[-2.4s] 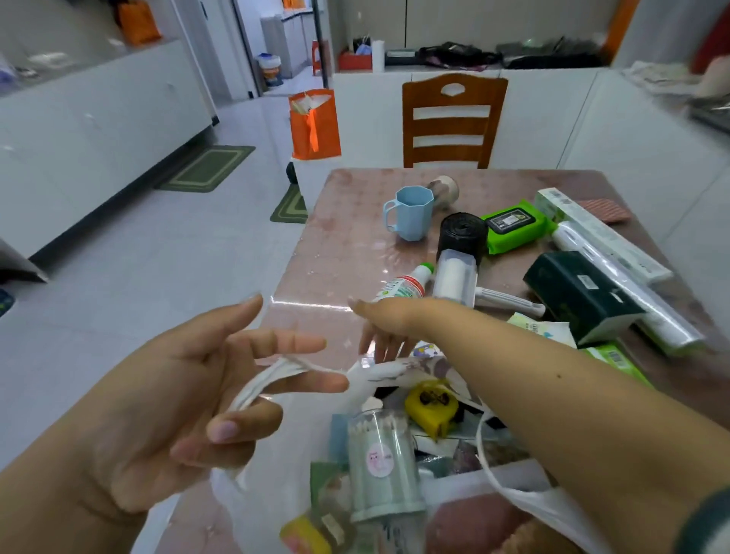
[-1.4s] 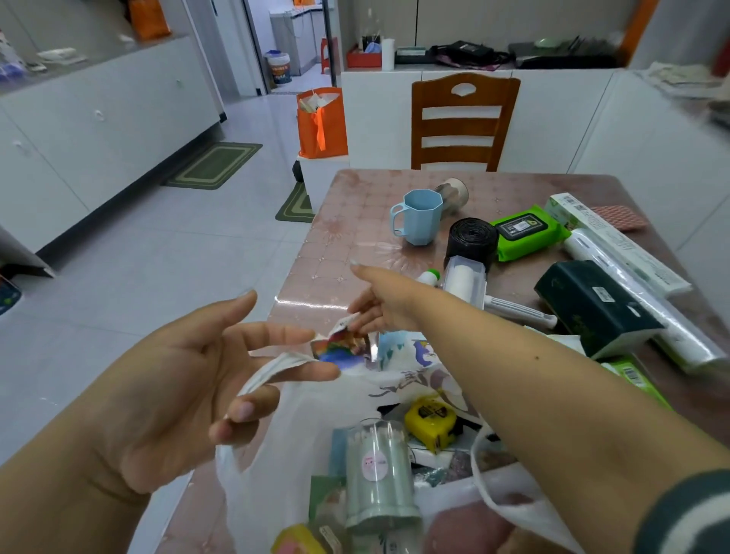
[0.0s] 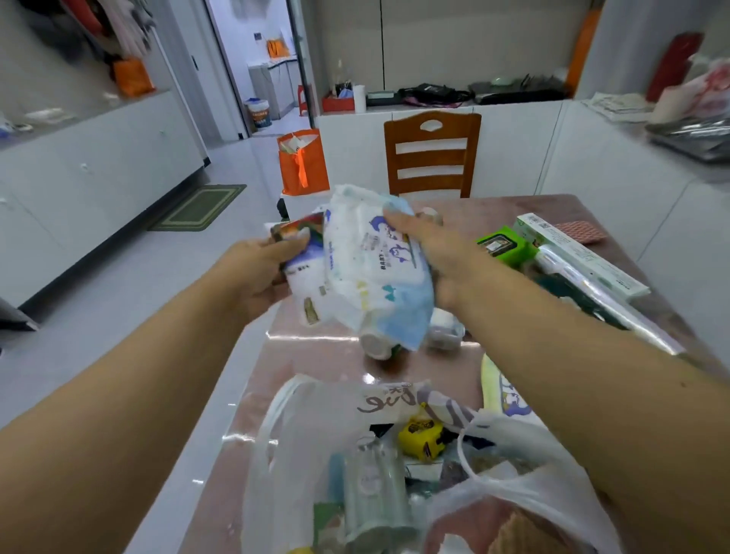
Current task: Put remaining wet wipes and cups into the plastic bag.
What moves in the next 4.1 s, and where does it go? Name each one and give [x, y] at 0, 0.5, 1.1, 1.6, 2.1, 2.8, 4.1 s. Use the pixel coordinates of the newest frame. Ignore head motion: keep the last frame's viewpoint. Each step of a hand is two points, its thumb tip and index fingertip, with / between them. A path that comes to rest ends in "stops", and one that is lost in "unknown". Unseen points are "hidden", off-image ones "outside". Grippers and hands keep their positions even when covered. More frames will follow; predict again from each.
white plastic bag with cartoon face: [411, 480] outside [398, 541] [408, 518] [398, 424] [411, 419] [411, 419]
blue and white wet wipes pack: [379, 268] [439, 398] [430, 467] [402, 383] stops
colorful printed packet: [306, 268] [366, 351] [326, 445] stops
green wet wipes pack: [615, 396] [615, 396] [615, 396] [615, 396] [615, 396] [615, 396] [573, 398]
left hand: [309, 236]/[312, 245] [298, 402]/[288, 425] [250, 425]/[284, 396] [242, 393]/[271, 367] [220, 217]/[252, 235] [379, 407]/[375, 317] [545, 275]/[540, 307]
right hand: [374, 219]/[366, 231] [430, 347]/[411, 366] [415, 392]/[415, 394] [477, 387]/[494, 380] [547, 245]/[549, 203] [451, 424]/[447, 357] [538, 344]/[541, 350]

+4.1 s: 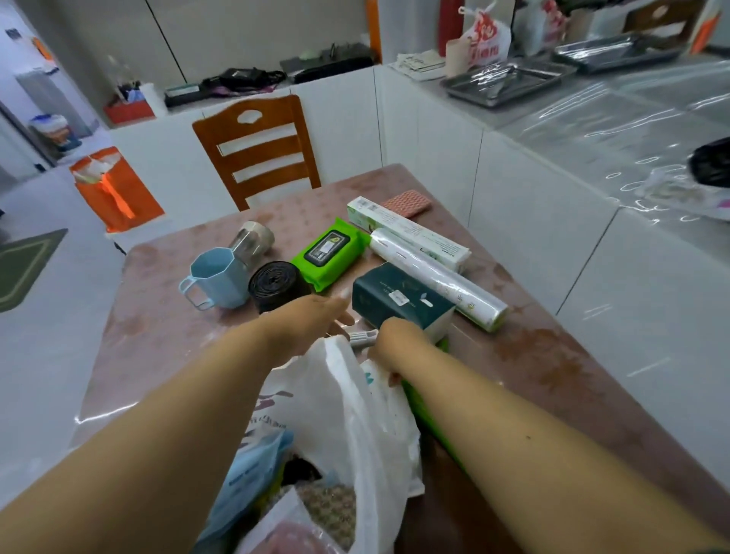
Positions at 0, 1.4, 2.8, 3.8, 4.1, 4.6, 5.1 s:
white plastic bag with cartoon face: [336, 457] [336, 457] outside outside outside outside hidden
yellow and white wet wipes pack: [388, 394] [103, 312] outside hidden hidden hidden hidden
green wet wipes pack: [424, 400] [502, 283] [383, 360] stops
left hand: [352, 289]/[358, 326] [87, 207]/[116, 241] [163, 497]/[158, 516] [223, 492]/[245, 466] [209, 514]/[242, 470] [206, 522]/[237, 481] [232, 446]/[214, 359]
right hand: [380, 353]/[388, 355] [451, 285]/[495, 264] [272, 304]/[266, 335] [283, 330]/[350, 314] [401, 325]/[442, 342] [400, 406]/[385, 388] [220, 223]/[210, 211]

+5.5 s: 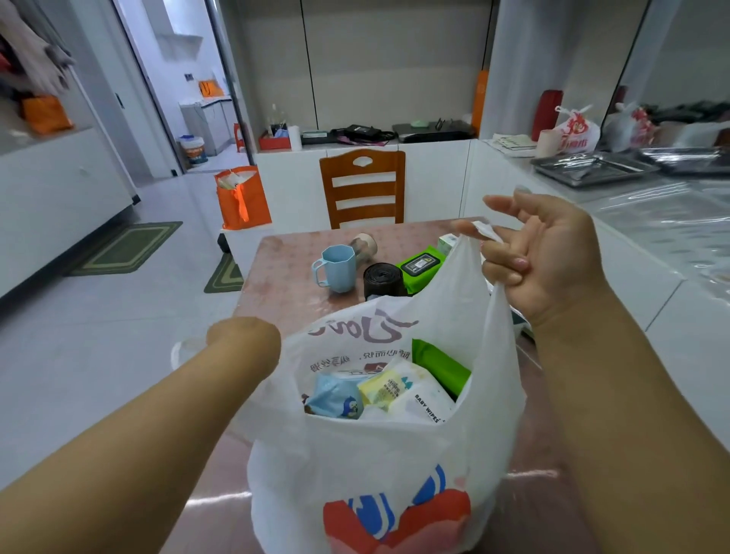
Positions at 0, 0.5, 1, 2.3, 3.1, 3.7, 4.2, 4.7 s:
white plastic bag with cartoon face: [382, 434] [400, 403] [404, 384] [396, 374] stops
green wet wipes pack with black lid: [421, 268] [421, 268] [421, 268] [414, 268] [338, 210] [342, 212] [361, 198] [365, 218]
black roll of trash bags: [383, 280] [383, 280] [383, 280] [383, 280] [380, 279] [407, 214] [412, 155] [414, 174]
left hand: [273, 353]/[261, 344] [319, 311]/[298, 295] [357, 270]/[338, 256] [385, 241]/[379, 247] [342, 198]/[342, 203] [341, 190]/[339, 209] [346, 168]/[353, 186] [336, 181]/[371, 213]
right hand: [509, 195]/[487, 203] [528, 214]/[508, 238] [502, 198]/[503, 227] [410, 257]/[416, 262] [361, 283]/[371, 271] [411, 198]/[411, 201] [425, 131]/[413, 132] [414, 137]/[387, 164]

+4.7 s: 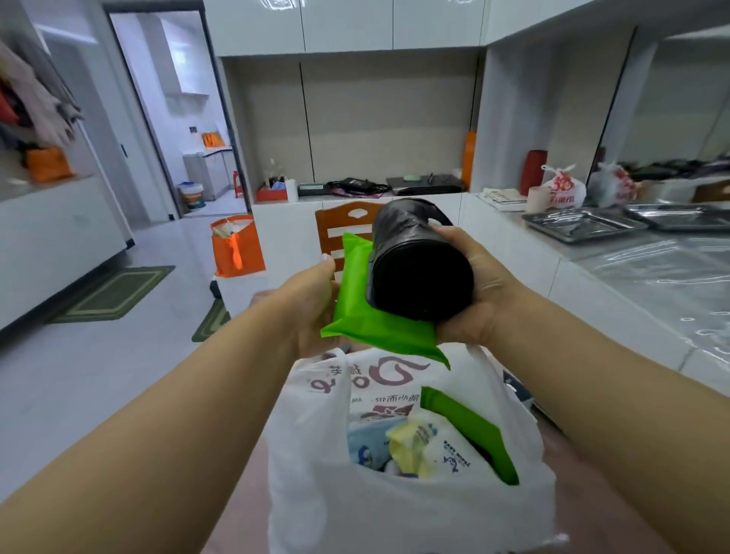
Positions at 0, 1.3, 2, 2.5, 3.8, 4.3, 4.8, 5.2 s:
white plastic bag with cartoon face: [405, 474] [386, 526] [382, 533] [361, 488] [361, 488] [361, 488] [407, 542] [408, 538]
green wet wipes pack with black lid: [365, 308] [317, 483] [323, 498] stops
black roll of trash bags: [417, 263] [384, 443] [388, 481] stops
dark green tissue pack: [471, 377] [471, 377] [471, 377] [471, 377] [409, 279] [352, 326] [397, 455] [461, 462]
left hand: [332, 260]/[370, 295] [224, 323]/[290, 348] [240, 312]/[294, 398] [301, 296]/[306, 342] [358, 272]/[351, 285] [388, 296]/[371, 312] [445, 449]/[416, 386] [491, 416]/[445, 386]
right hand: [416, 226]/[388, 252] [364, 423]/[378, 419] [342, 391]/[337, 434] [393, 283]/[388, 325] [393, 252]/[416, 245] [397, 413]/[394, 429] [576, 265]/[493, 309] [590, 270]/[497, 310]

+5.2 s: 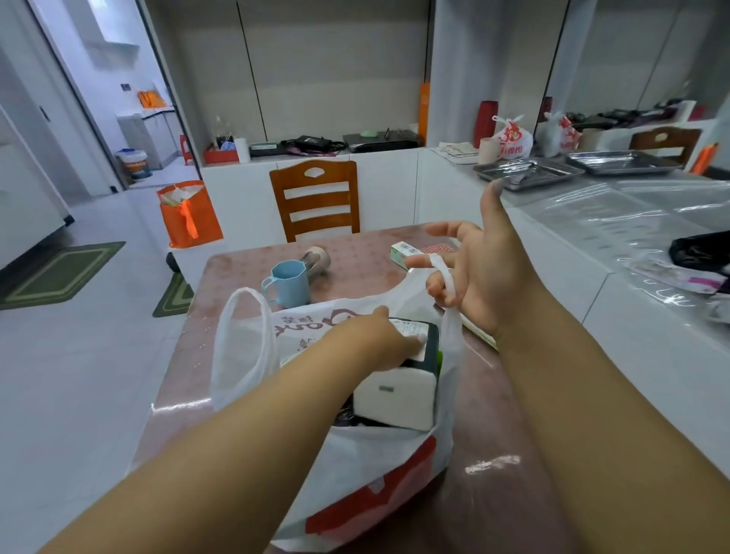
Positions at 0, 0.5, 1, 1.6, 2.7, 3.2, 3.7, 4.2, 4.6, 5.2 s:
white plastic bag with cartoon face: [354, 440] [354, 428] [332, 416] [342, 406] [356, 388] stops
dark green tissue pack: [399, 375] [406, 370] [406, 359] [410, 347] [416, 369] stops
pink bubble wrap pouch: hidden hidden hidden hidden hidden hidden [437, 245] [319, 209] [343, 408] [343, 408]
left hand: [420, 331]/[385, 313] [416, 401]/[422, 325] [414, 389]/[391, 362] [431, 381]/[421, 331] [321, 230]/[321, 237] [361, 252]/[361, 257] [356, 258]/[359, 262] [290, 239]/[296, 242] [270, 239]/[274, 247] [305, 324]/[292, 335]
right hand: [487, 184]/[418, 232] [482, 188]/[423, 260] [482, 189]/[414, 259] [500, 168]/[419, 224] [399, 182]/[403, 215] unknown

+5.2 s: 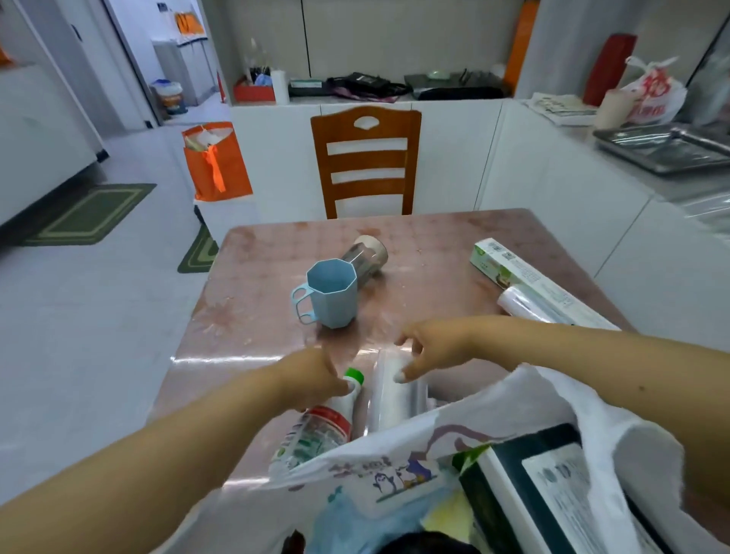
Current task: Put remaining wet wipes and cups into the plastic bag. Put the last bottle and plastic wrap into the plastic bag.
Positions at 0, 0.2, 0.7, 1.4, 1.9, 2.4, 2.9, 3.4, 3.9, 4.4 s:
white plastic bag with cartoon face: [445, 480] [445, 480] [445, 480] [445, 480] [445, 480] [445, 480] [445, 480] outside outside outside
light blue mug: [332, 294] [332, 294] [331, 297] [316, 307] [337, 309] [358, 297] [286, 166] outside outside outside
clear cup with beige rim: [364, 259] [364, 259] [364, 259] [356, 263] [384, 302] [401, 297] [432, 346] [510, 485] [421, 500] [421, 500]
left hand: [353, 384]/[331, 391] [333, 329]/[324, 338] [319, 307]/[316, 325] [296, 311]/[298, 327] [321, 317]/[324, 329] [323, 310]/[323, 318] [241, 351]/[247, 386] outside/[134, 536] unknown
right hand: [393, 375]/[396, 344] [378, 359]/[399, 352] [391, 293]/[410, 304] [367, 245]/[381, 232] [380, 319]/[376, 287] [387, 298]/[378, 292] [445, 238]/[461, 222] outside outside outside

